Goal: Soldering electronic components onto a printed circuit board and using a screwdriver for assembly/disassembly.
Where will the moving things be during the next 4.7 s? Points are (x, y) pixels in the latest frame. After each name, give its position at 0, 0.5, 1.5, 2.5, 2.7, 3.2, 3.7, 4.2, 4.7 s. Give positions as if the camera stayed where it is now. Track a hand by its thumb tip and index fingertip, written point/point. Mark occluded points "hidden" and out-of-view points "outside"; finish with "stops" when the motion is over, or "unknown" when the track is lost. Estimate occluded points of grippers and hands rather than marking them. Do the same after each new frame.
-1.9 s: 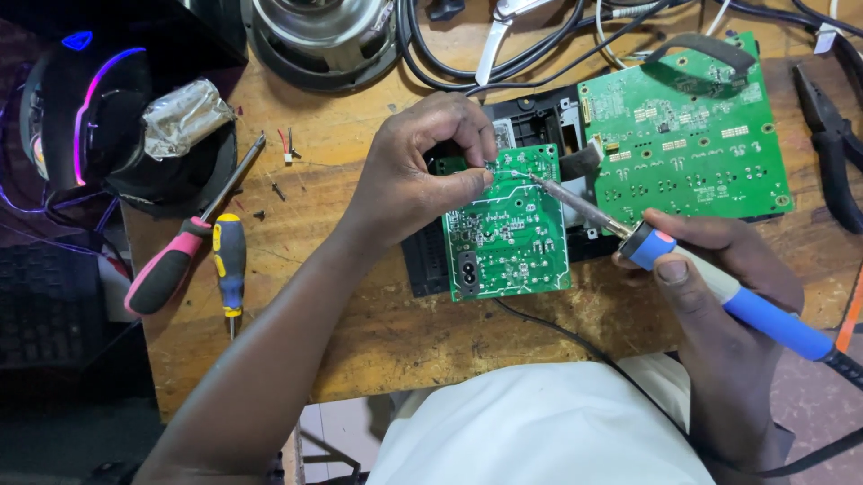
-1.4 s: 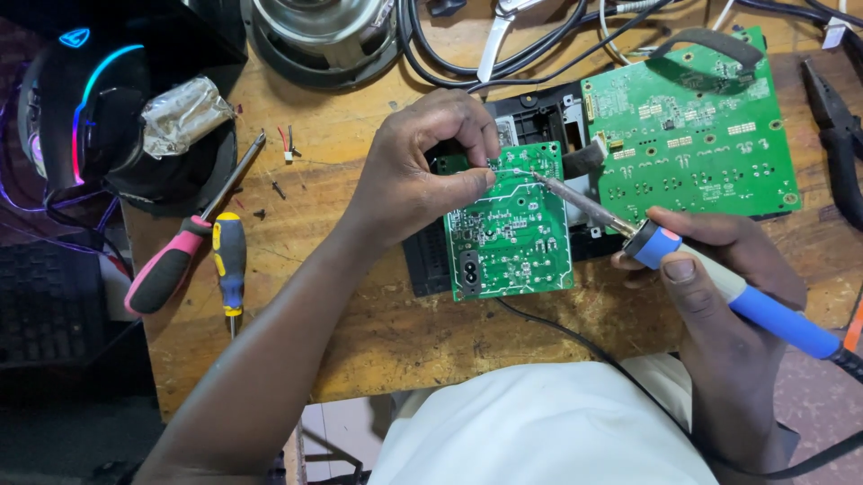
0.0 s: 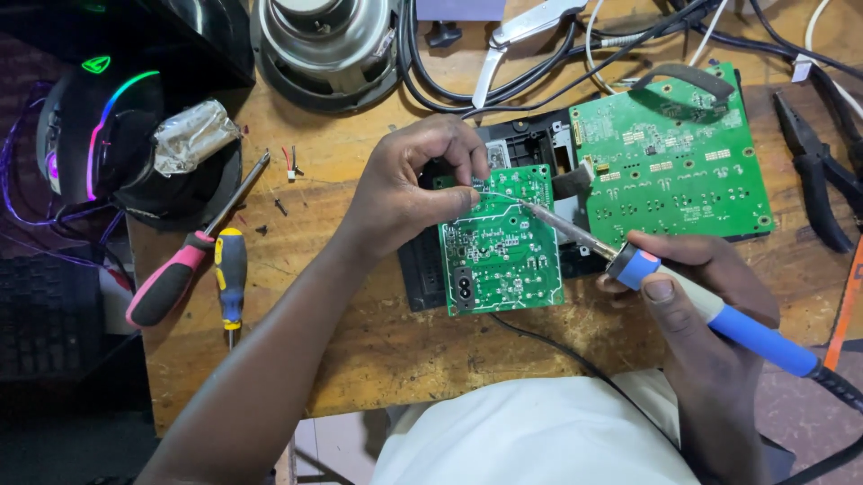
blue and grey soldering iron: (688, 294) (691, 289) (688, 289) (691, 284) (691, 284) (716, 285) (702, 288) (703, 289) (711, 297)
right hand: (650, 276)/(638, 241) (657, 269)/(639, 235) (655, 270)/(637, 235) (659, 263)/(638, 233) (660, 265)/(639, 233) (692, 266)/(668, 230) (667, 269)/(649, 235) (671, 274)/(656, 232) (676, 280)/(658, 240)

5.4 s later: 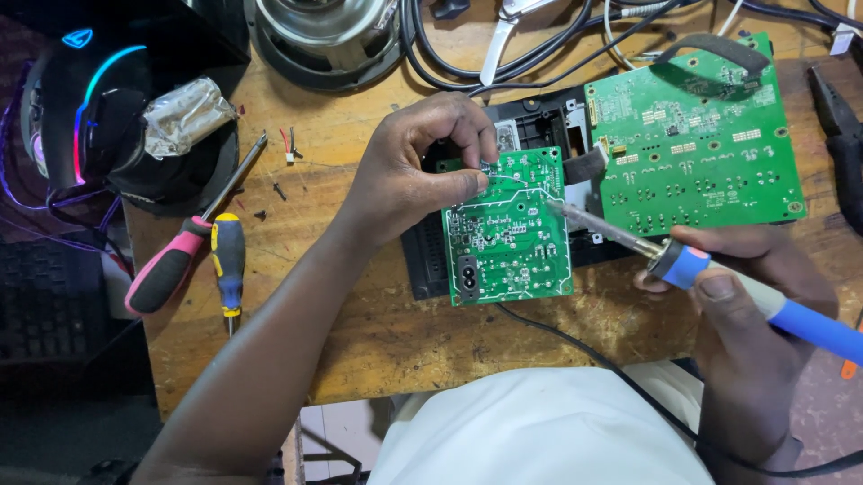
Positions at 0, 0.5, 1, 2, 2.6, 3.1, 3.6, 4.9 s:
blue and grey soldering iron: (744, 291) (741, 290) (698, 290) (666, 290) (668, 291) (669, 291) (653, 305) (629, 289)
thin solder wire: (507, 178) (506, 177) (461, 164) stops
left hand: (487, 179)/(466, 171) (486, 179)/(466, 170) (445, 162)/(431, 153) stops
right hand: (709, 271)/(690, 231) (703, 270)/(684, 230) (667, 284)/(659, 233) (630, 279)/(626, 236) (637, 283)/(628, 235) (637, 279)/(625, 236) (623, 297)/(608, 252) (595, 280)/(584, 237)

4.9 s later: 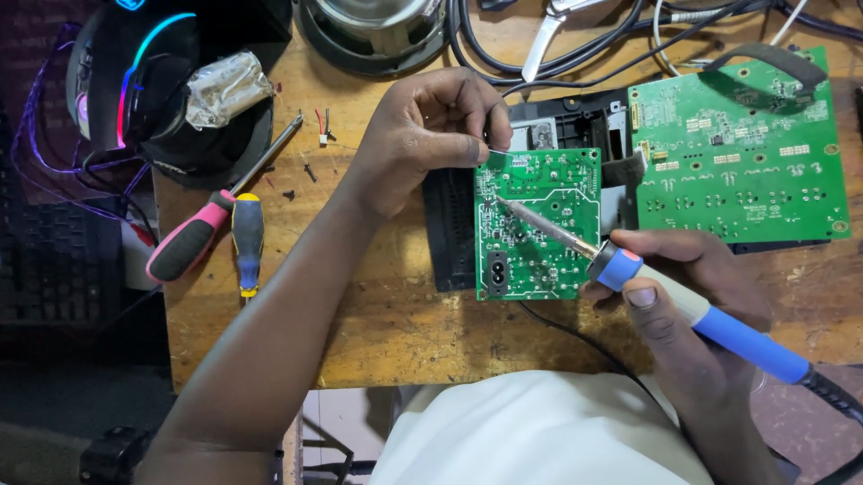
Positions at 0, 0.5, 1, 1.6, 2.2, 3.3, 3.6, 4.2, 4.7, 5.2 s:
thin solder wire: (500, 154) (499, 155) (475, 170) (476, 182) (478, 182) (473, 165) (478, 164) stops
left hand: (486, 155)/(472, 141) (487, 156)/(472, 144) (458, 168)/(444, 151) (461, 176)/(446, 167) (460, 178)/(446, 166) (456, 163)/(448, 148) (457, 160)/(449, 144) (462, 156)/(456, 142) stops
right hand: (636, 283)/(623, 240) (635, 279)/(621, 241) (635, 277)/(626, 241) (646, 277)/(629, 236) (648, 276)/(628, 235) (647, 274)/(628, 236) (648, 278)/(630, 237) (649, 287)/(631, 246) (642, 286)/(628, 248) (653, 287)/(636, 242)

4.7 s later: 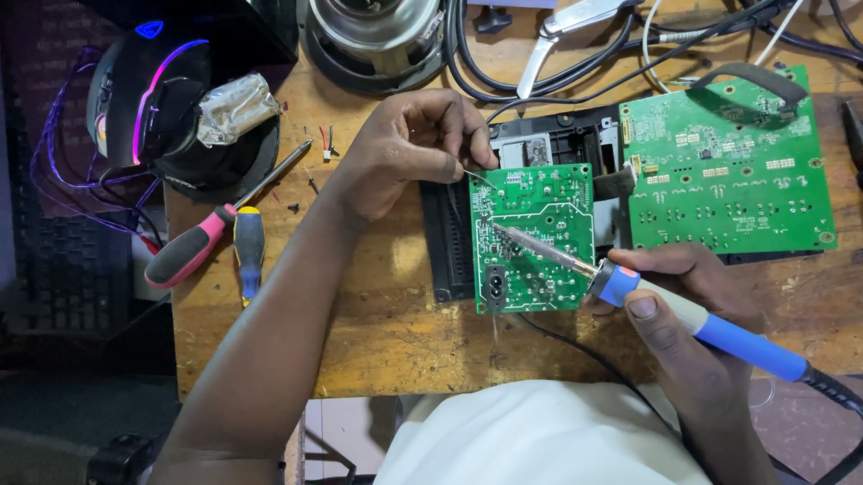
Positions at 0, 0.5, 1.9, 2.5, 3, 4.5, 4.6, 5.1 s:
blue and grey soldering iron: (672, 309) (674, 306) (665, 296) (680, 298) (698, 301) (710, 299) stops
right hand: (634, 295)/(621, 258) (644, 296)/(629, 252) (627, 281)/(625, 241) (646, 285)/(640, 245) (669, 290)/(652, 250) (679, 283)/(662, 248) stops

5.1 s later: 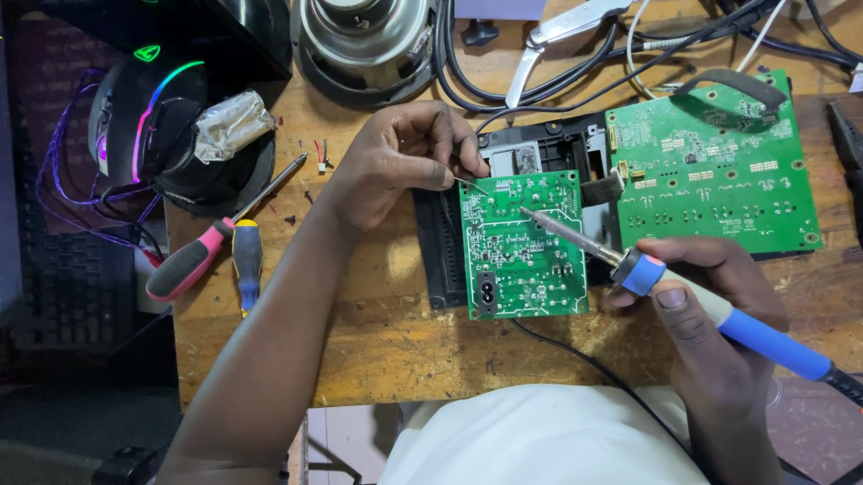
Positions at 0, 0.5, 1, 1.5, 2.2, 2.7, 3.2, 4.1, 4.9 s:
blue and grey soldering iron: (696, 302) (696, 302) (712, 303) (755, 305) (741, 308) (737, 309) (724, 302) (727, 302) (711, 298)
right hand: (667, 289)/(648, 251) (665, 292)/(646, 253) (680, 286)/(660, 248) (727, 277)/(697, 253) (705, 284)/(685, 258) (701, 287)/(686, 259) (695, 277)/(677, 247) (696, 281)/(684, 246) (680, 283)/(667, 249)

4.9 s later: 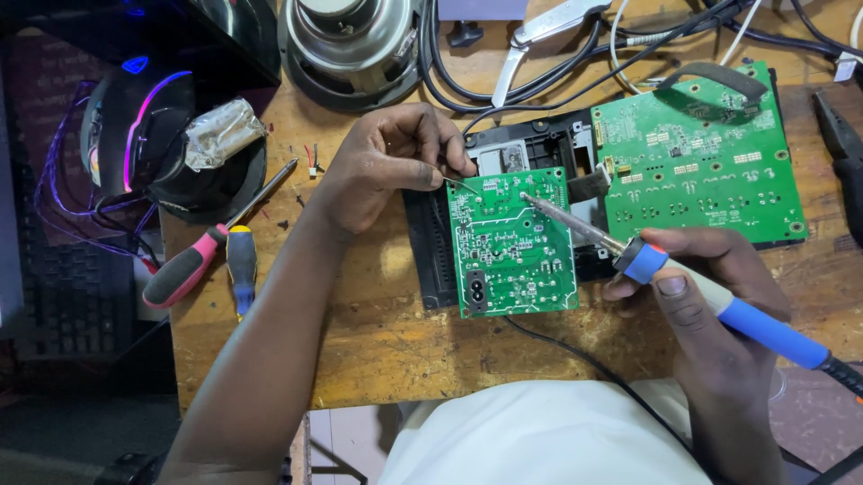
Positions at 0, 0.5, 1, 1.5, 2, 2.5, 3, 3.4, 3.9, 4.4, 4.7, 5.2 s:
blue and grey soldering iron: (696, 290) (698, 289) (694, 287) (689, 292) (688, 294) (685, 299) (679, 302) (672, 313) (672, 314) (693, 289) (696, 284) (686, 295)
right hand: (664, 275)/(653, 242) (669, 273)/(653, 238) (664, 273)/(649, 239) (652, 273)/(650, 241) (654, 271)/(653, 239) (641, 277)/(648, 242) (635, 284)/(645, 244) (622, 294)/(631, 255) (623, 299)/(631, 256) (659, 270)/(650, 237) (665, 265)/(653, 235) (651, 272)/(652, 242)

